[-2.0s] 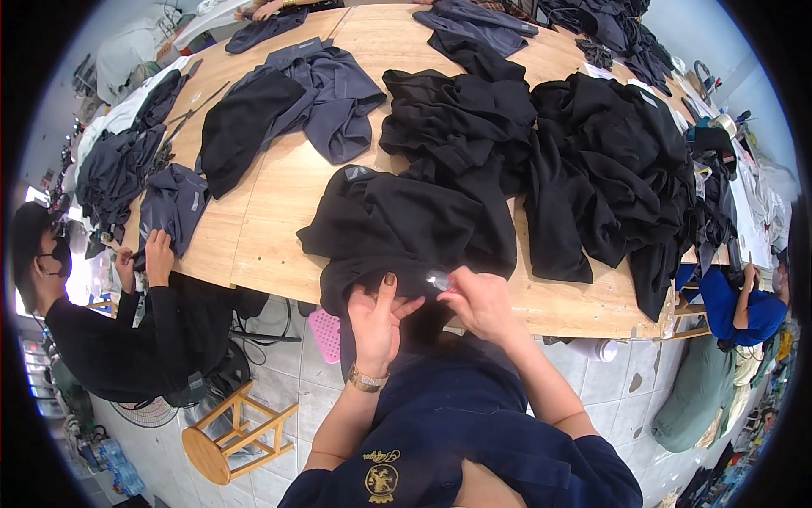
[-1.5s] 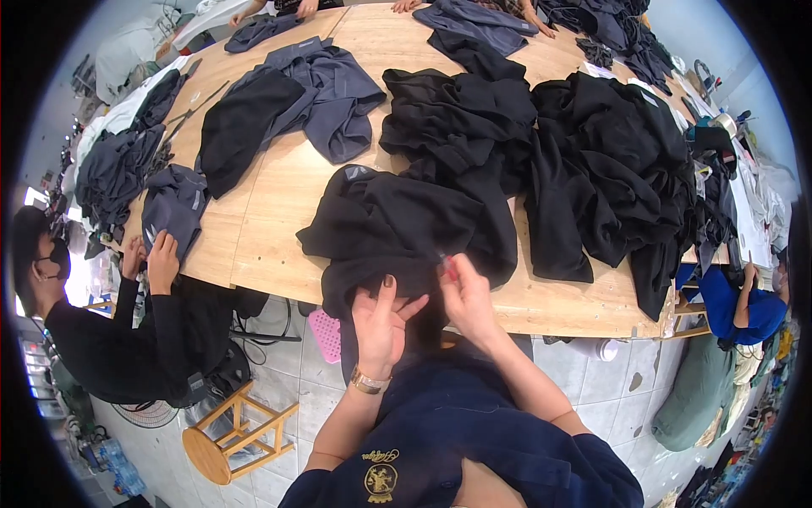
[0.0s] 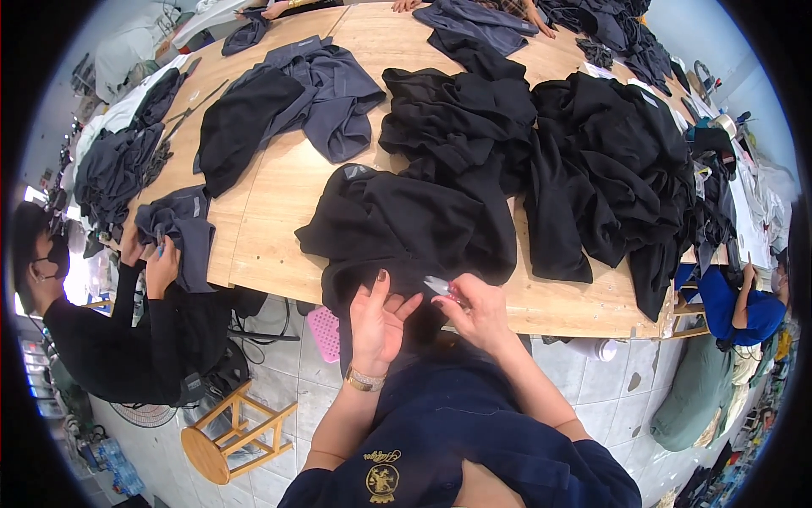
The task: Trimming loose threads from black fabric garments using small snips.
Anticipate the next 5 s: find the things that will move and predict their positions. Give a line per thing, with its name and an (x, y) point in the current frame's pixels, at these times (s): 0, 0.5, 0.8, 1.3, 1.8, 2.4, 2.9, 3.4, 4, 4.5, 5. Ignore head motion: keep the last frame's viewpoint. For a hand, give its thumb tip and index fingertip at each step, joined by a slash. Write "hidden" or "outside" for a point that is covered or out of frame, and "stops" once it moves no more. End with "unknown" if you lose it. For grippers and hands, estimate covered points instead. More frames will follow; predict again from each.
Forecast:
red-handled thread snips: (447, 291) (434, 297) (436, 296) (434, 296) (444, 278) (460, 262) (449, 267) (414, 336) (424, 317) (440, 289) (438, 289)
left hand: (379, 274)/(388, 274) (385, 277)/(391, 272) (387, 277)/(392, 271) (391, 280)/(391, 273) (396, 279)/(392, 278) (405, 282)/(399, 283) (393, 282)/(394, 271) (386, 280)/(388, 279) (380, 279)/(380, 271) (380, 278)/(382, 273) (387, 280)/(386, 274)
right hand: (438, 297)/(457, 297) (425, 309)/(449, 304) (425, 308)/(450, 301) (428, 309)/(452, 299) (428, 285)/(435, 272) (440, 278)/(436, 279) (430, 278)/(434, 278) (419, 326)/(415, 317) (419, 319)/(425, 303) (434, 304)/(455, 291) (431, 302)/(454, 291)

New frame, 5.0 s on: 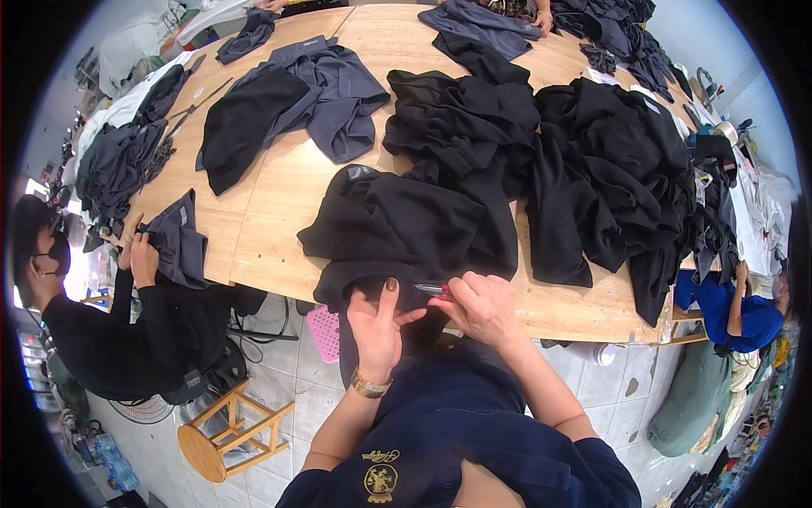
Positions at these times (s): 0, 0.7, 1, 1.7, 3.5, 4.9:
red-handled thread snips: (439, 291) (440, 288) (437, 291) (442, 279) (448, 275) (424, 283)
right hand: (432, 303)/(455, 293) (433, 303)/(455, 293) (431, 306)/(452, 294) (424, 291)/(441, 284) stops

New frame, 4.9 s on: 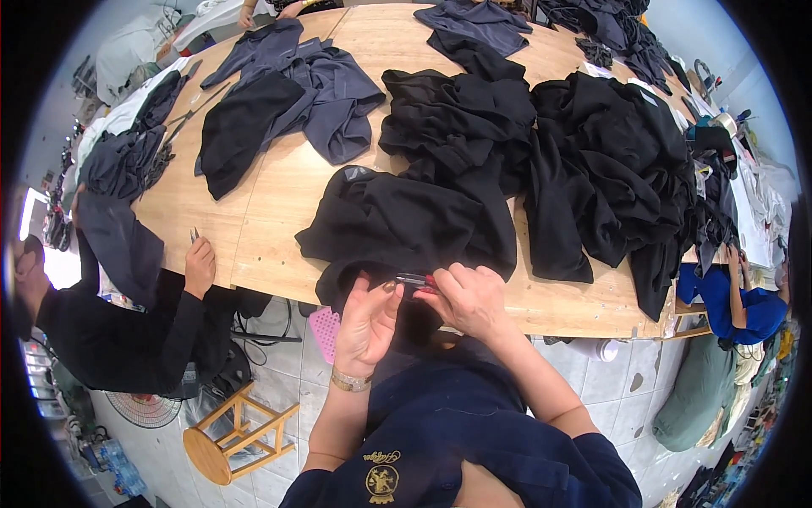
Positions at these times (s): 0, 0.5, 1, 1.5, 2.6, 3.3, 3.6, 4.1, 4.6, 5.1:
red-handled thread snips: (421, 282) (445, 257) (439, 262) (426, 277) (433, 274) (440, 267) (447, 272) (445, 281) stops
left hand: (385, 287)/(374, 263) (385, 286)/(376, 264) (378, 276)/(379, 268) (391, 280)/(382, 267) (403, 282)/(391, 270) (400, 282)/(391, 267) (400, 281)/(392, 268) (394, 277)/(391, 268) (399, 279)/(389, 272) (398, 279)/(387, 274)
right hand: (420, 297)/(441, 283) (431, 274)/(448, 266) (434, 271)/(433, 254) (433, 277)/(430, 261) (427, 282)/(429, 271) (426, 278)/(428, 278) (428, 289)/(429, 288) (435, 293)/(456, 283) stops

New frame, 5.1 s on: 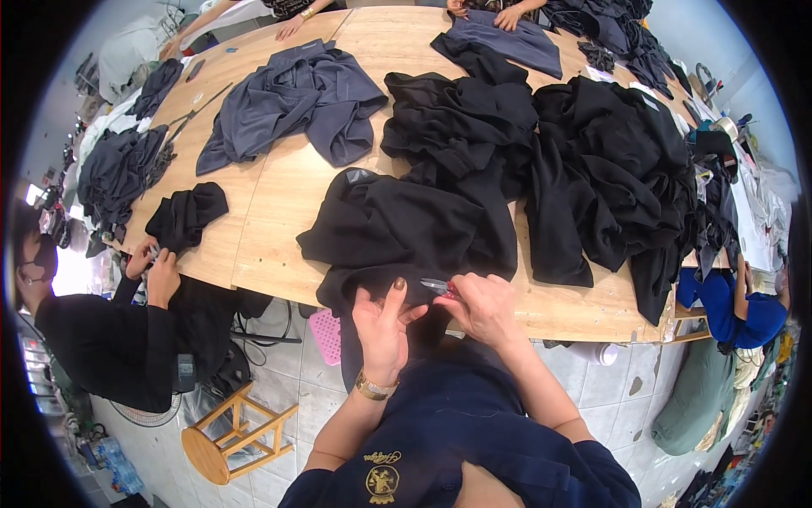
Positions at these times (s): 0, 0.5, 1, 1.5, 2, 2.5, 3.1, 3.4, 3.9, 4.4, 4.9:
red-handled thread snips: (443, 288) (441, 287) (455, 276) (443, 279) (453, 273) (438, 280) (448, 298) (453, 297) (438, 293) (441, 294) (445, 289)
left hand: (400, 282)/(389, 277) (401, 282)/(390, 277) (403, 282)/(389, 281) (417, 291)/(398, 276) (410, 285)/(392, 269) (419, 291)/(402, 281) (401, 281)/(391, 274) (393, 276)/(385, 274) stops
right hand: (436, 301)/(456, 289) (434, 301)/(455, 290) (439, 291)/(457, 280) (435, 290)/(433, 285) (436, 288)/(434, 283) (434, 286)/(439, 277) (433, 302)/(433, 294) (440, 311)/(448, 299) (431, 308)/(457, 297) stops

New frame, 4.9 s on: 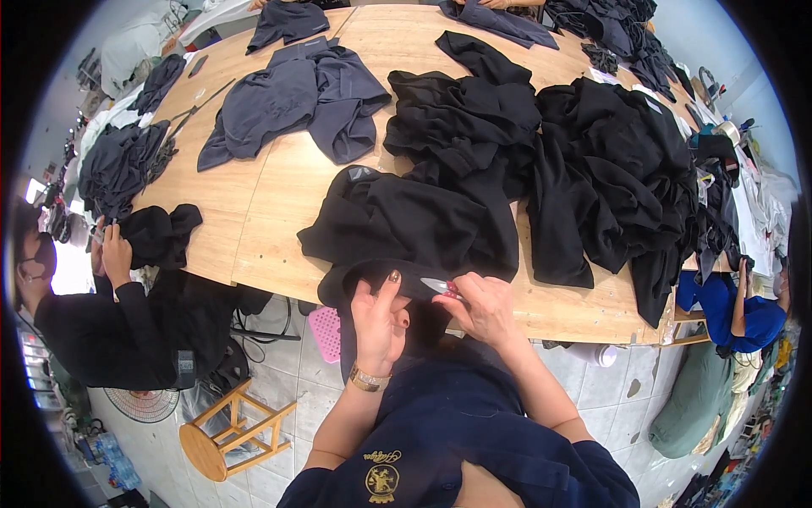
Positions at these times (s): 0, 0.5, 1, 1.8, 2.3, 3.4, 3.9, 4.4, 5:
red-handled thread snips: (445, 288) (422, 296) (452, 280) (443, 294) (443, 295) (462, 263) (422, 299) (451, 284) (442, 289)
left hand: (394, 276)/(386, 269) (402, 285)/(390, 281) (400, 281)/(386, 269) (397, 281)/(381, 267) (402, 281)/(380, 264) (412, 282)/(383, 267) (414, 289)/(381, 271) (394, 275)/(384, 271) (399, 279)/(383, 270)
right hand: (434, 302)/(458, 295) (427, 296)/(434, 285) (436, 289)/(452, 285) (447, 304)/(464, 302) (446, 304)/(465, 301) (446, 279)/(445, 269) (438, 299)/(434, 282) (443, 294)/(457, 290) (433, 303)/(457, 296)

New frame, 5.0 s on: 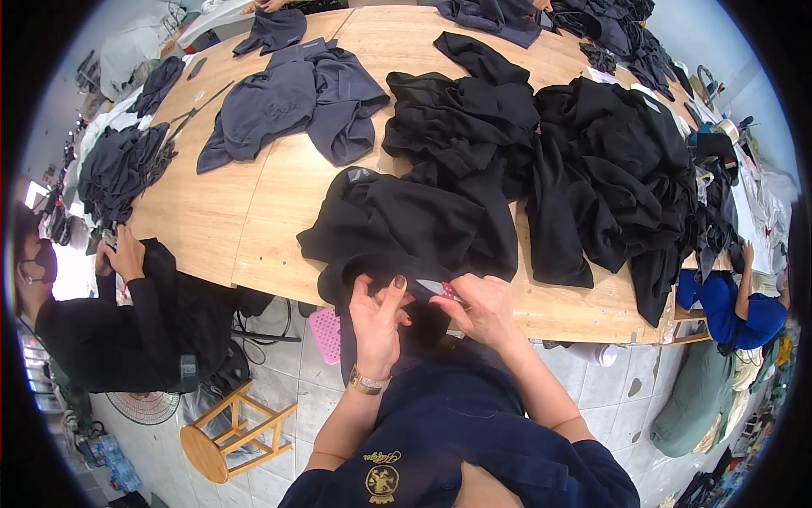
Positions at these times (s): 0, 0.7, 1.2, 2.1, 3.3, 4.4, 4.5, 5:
red-handled thread snips: (441, 290) (434, 266) (418, 290) (455, 264) (428, 279) (447, 278) (425, 289) (457, 286)
right hand: (432, 304)/(456, 296) (434, 277)/(433, 262) (434, 290)/(429, 273) (438, 279)/(434, 277) (431, 288)/(435, 275) (430, 286)/(431, 275) (430, 291)/(430, 272) (442, 300)/(454, 289)

